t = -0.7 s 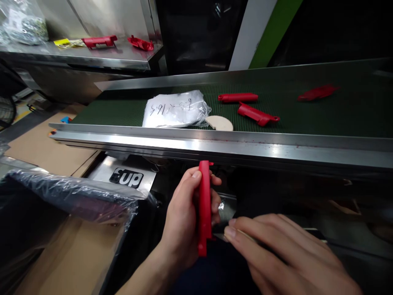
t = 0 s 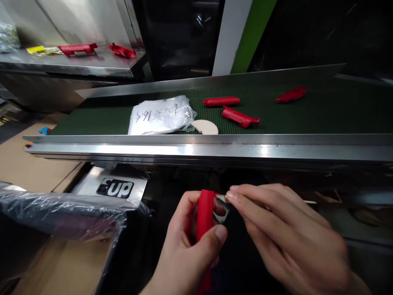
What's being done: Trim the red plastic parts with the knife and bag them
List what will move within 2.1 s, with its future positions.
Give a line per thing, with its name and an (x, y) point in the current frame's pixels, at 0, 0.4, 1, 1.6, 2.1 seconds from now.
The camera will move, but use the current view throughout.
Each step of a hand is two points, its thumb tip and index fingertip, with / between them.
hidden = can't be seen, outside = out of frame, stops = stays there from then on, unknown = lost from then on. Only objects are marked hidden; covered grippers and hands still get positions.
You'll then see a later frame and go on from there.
red plastic part: (205, 238) (208, 239) (205, 244) (212, 250) (211, 271)
craft knife with pale handle: (261, 201) (265, 201) (258, 203) (270, 204) (266, 205)
left hand: (230, 222)/(215, 210) (232, 226)/(219, 213) (225, 233)/(225, 222) (233, 253)/(234, 234) (211, 237)/(232, 246)
right hand: (250, 212)/(229, 199) (253, 213)/(232, 199) (266, 216)/(246, 202) (263, 216)/(244, 201) (261, 228)/(238, 224)

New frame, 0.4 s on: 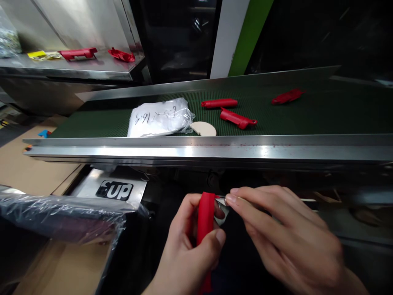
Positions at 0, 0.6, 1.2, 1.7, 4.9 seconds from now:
red plastic part: (206, 239) (203, 245) (209, 250) (208, 271) (262, 111)
red plastic part: (287, 97) (287, 97) (287, 97) (287, 97) (301, 54)
left hand: (229, 226)/(217, 214) (222, 233)/(222, 222) (229, 252)/(231, 234) (209, 237)/(229, 246) (300, 70)/(297, 57)
right hand: (250, 213)/(229, 200) (262, 216)/(243, 203) (260, 216)/(241, 202) (258, 228)/(235, 225) unknown

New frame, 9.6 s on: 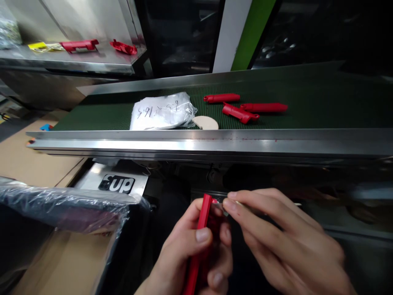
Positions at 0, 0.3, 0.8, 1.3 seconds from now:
red plastic part: (198, 244) (206, 248) (202, 262) (218, 270)
craft knife with pale handle: (253, 205) (260, 199) (257, 199) (278, 189)
left hand: (209, 227)/(221, 216) (220, 246)/(228, 226) (201, 226)/(219, 230) (211, 250)/(248, 268)
right hand: (249, 221)/(226, 208) (251, 209)/(232, 194) (248, 221)/(227, 214) (263, 202)/(245, 192)

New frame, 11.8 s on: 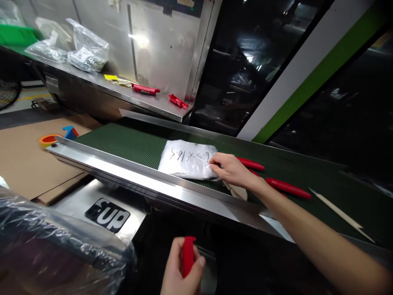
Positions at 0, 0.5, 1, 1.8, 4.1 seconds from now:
red plastic part: hidden (185, 269) outside outside hidden
small clear plastic bag: (206, 166) (208, 262) (222, 290) (231, 286) hidden
right hand: (212, 166)/(212, 171) (218, 273)/(220, 291) (233, 288)/outside outside unknown

